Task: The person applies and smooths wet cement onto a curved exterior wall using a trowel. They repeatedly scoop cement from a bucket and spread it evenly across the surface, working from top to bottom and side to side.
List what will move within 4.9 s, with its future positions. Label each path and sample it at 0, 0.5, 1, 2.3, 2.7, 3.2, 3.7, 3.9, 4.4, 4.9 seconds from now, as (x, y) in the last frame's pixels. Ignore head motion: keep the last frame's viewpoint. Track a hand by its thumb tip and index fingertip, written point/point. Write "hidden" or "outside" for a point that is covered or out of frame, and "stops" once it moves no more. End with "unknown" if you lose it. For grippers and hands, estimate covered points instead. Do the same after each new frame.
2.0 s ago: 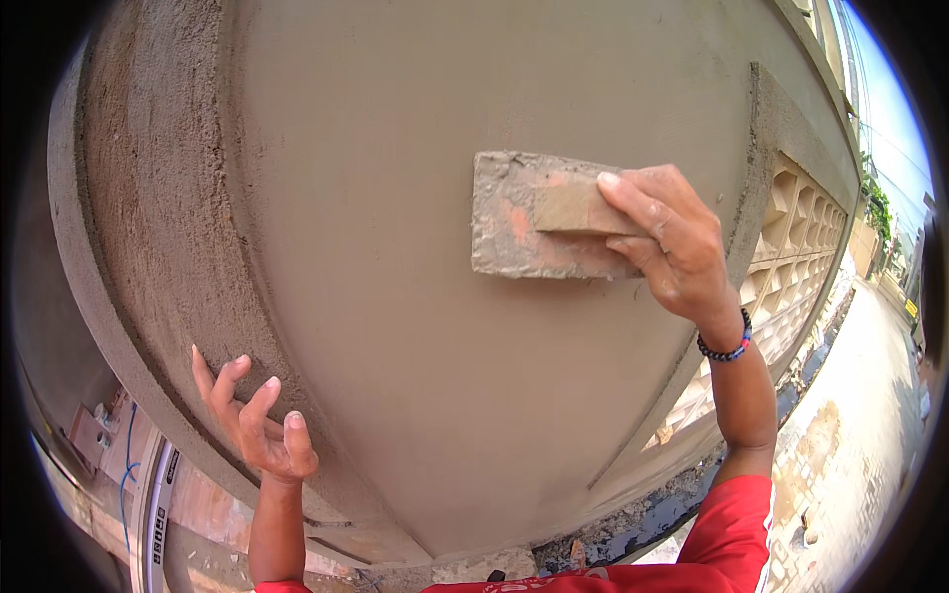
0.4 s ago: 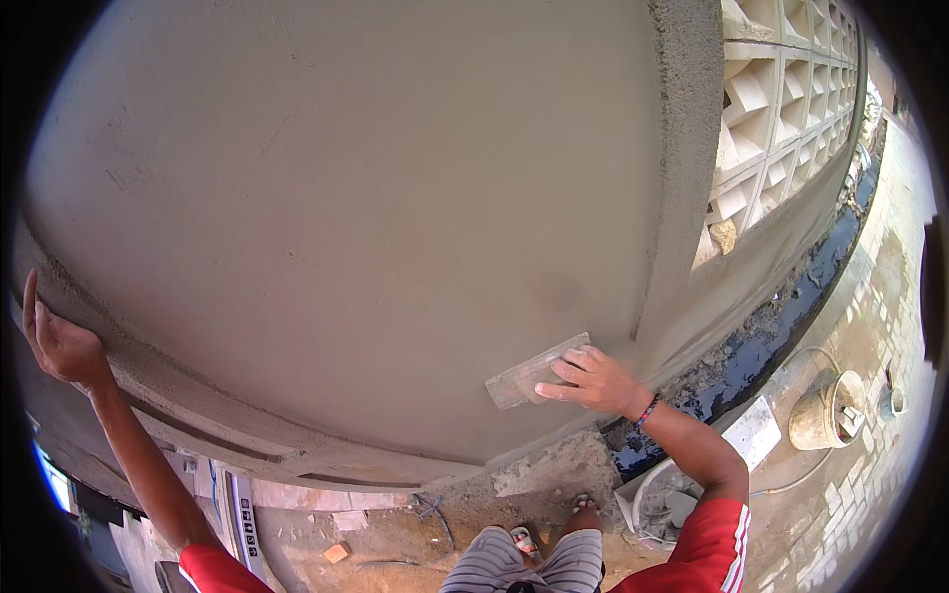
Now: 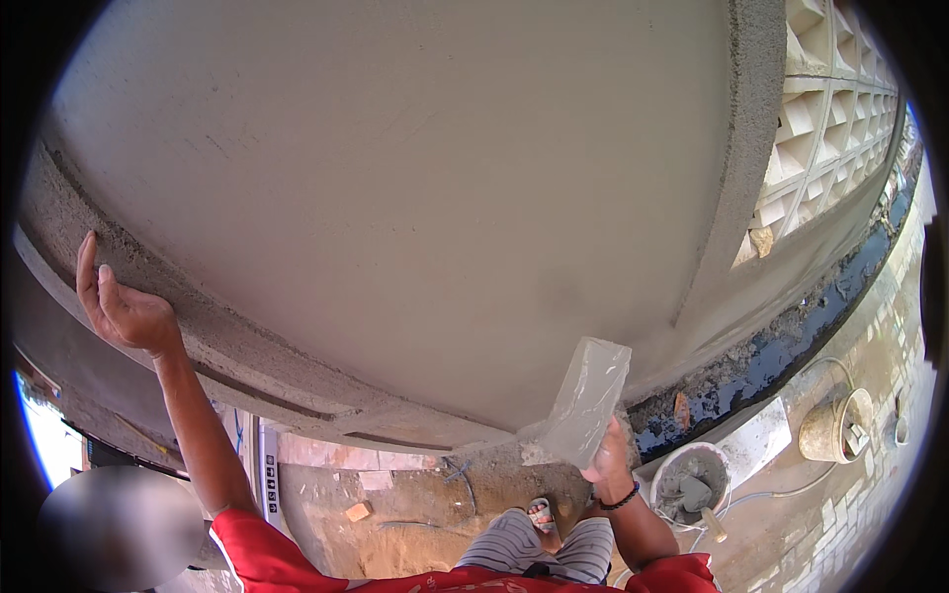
rectangular plastering trowel: (586, 402) (474, 261) (397, 281) (379, 270) (223, 203) (538, 378) hidden (310, 98) (569, 403) (477, 356)
left hand: (101, 273)/(95, 239) (163, 267)/(143, 236) (192, 257)/(147, 224) (184, 252)/(136, 216) (189, 245)/(140, 213) (185, 249)/(135, 212) (190, 247)/(137, 212) (175, 257)/(127, 223) (155, 254)/(116, 220) (190, 240)/(141, 204)
right hand: (595, 420)/(585, 396) (496, 289)/(482, 226) (458, 288)/(385, 275) (462, 269)/(373, 227) (263, 178)/(211, 171) (562, 378)/(526, 369) unknown

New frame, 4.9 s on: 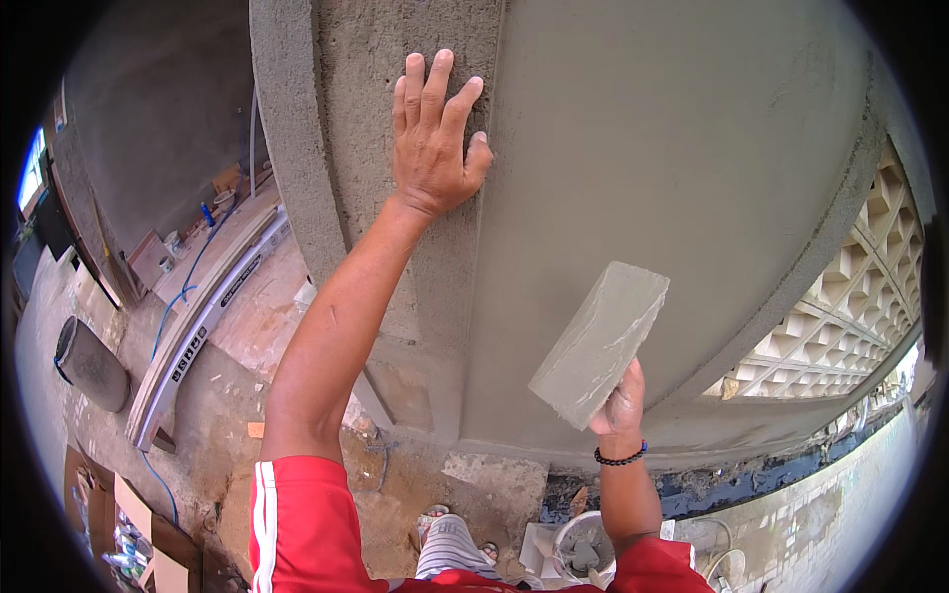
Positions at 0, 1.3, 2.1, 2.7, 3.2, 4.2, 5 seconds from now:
rectangular plastering trowel: (601, 344) outside (666, 275) (703, 302) (593, 172) (498, 356) (553, 75)
left hand: (473, 135)/(481, 79) (441, 136)/(467, 108) (478, 340)/(481, 325) (458, 192)/(466, 170) (388, 99)/(392, 74) (350, 99)/(343, 70) (352, 115)/(345, 89)

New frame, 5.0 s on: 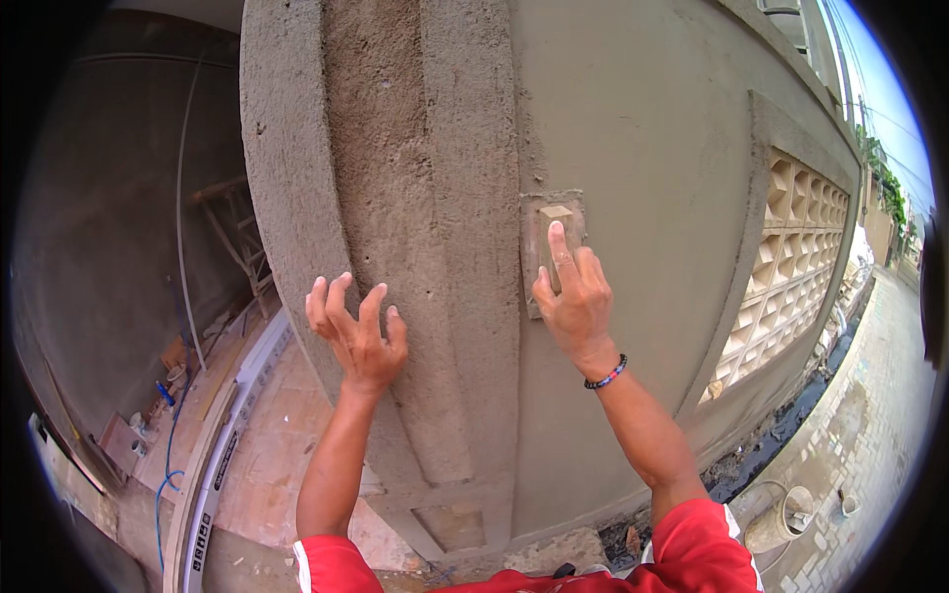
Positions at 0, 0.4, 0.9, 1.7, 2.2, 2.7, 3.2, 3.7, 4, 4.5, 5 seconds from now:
rectangular plastering trowel: (553, 249) (596, 256) (562, 267) (590, 423) (577, 124) (564, 321) (559, 110) (558, 411) (603, 143) (566, 302) (574, 487)
right hand: (547, 274)/(556, 220) (605, 271)/(623, 209) (576, 283)/(567, 227) (607, 422)/(598, 392) (583, 135)/(598, 71) (571, 347)/(574, 302) (562, 109)/(560, 50) (567, 431)/(567, 396) (619, 142)/(621, 82) (578, 332)/(570, 283) (574, 491)/(577, 464)

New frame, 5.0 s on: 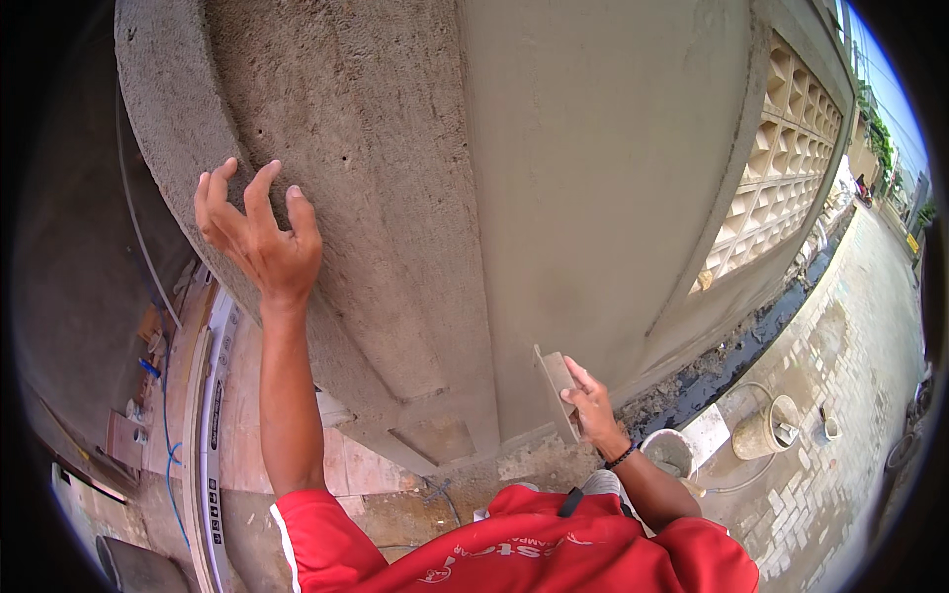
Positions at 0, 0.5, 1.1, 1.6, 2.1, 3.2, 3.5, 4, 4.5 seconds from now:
rectangular plastering trowel: (558, 391) (570, 220) (704, 48) (772, 33) (750, 51) hidden hidden hidden hidden
left hand: (288, 193)/(274, 165) (285, 198)/(273, 169) (270, 205)/(259, 178) (265, 209)/(257, 181) (255, 215)/(244, 187) (301, 212)/(284, 185) (307, 213)/(290, 184) stops
right hand: (558, 397)/(559, 365) (604, 244)/(569, 224) (708, 45)/(722, 2) (786, 28)/(781, 9) (774, 55)/(753, 25) unknown

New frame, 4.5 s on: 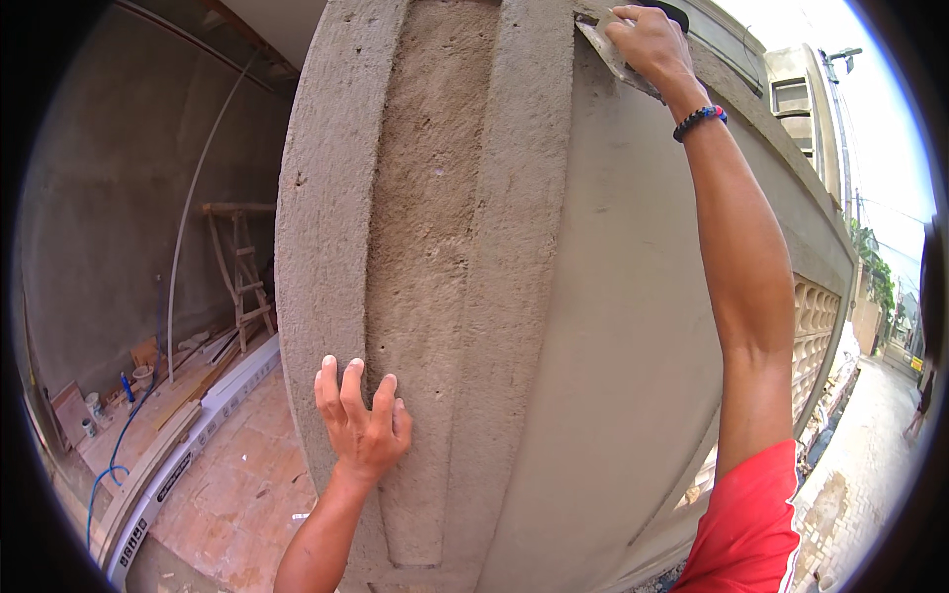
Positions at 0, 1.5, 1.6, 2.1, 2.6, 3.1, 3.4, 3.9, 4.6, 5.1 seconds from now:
rectangular plastering trowel: (614, 52) (579, 413) (574, 436) (626, 436) (612, 283) (662, 275) (633, 289) (570, 339) (603, 217) (549, 445)
right hand: (617, 28)/(618, 30) (585, 430)/(593, 389) (576, 462)/(583, 425) (649, 433)/(627, 401) (627, 299)/(596, 275) (686, 293)/(668, 259) (651, 295)/(666, 232) (560, 350)/(577, 295) (617, 208)/(632, 161) (546, 463)/(560, 425)

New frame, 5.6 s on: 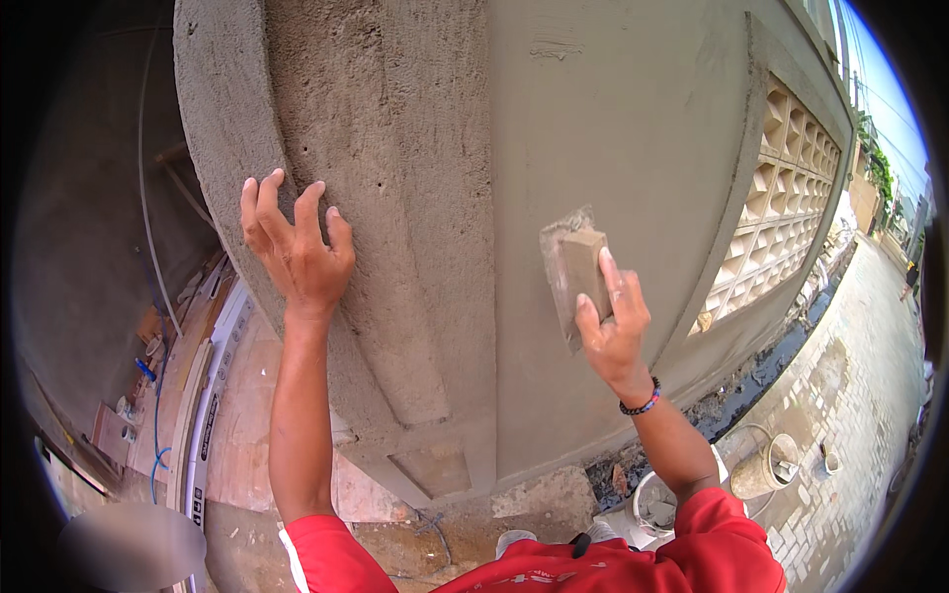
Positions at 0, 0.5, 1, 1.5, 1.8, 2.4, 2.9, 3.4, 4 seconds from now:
rectangular plastering trowel: (577, 276) (545, 105) (519, 403) (594, 257) (574, 341) (549, 421) (635, 345) (588, 403) (570, 359)
left hand: (325, 212)/(317, 185) (317, 216)/(310, 190) (366, 317)/(361, 296) (363, 319)/(356, 298) (369, 314)/(359, 293) (359, 303)/(350, 286) (360, 318)/(346, 299) stops
right hand: (587, 299)/(602, 249) (552, 89)/(552, 28) (515, 423)/(516, 400) (608, 281)/(622, 241) (610, 86)/(595, 33) (559, 431)/(538, 432) (623, 375)/(621, 349) (596, 404)/(578, 400) (581, 368)/(562, 363)

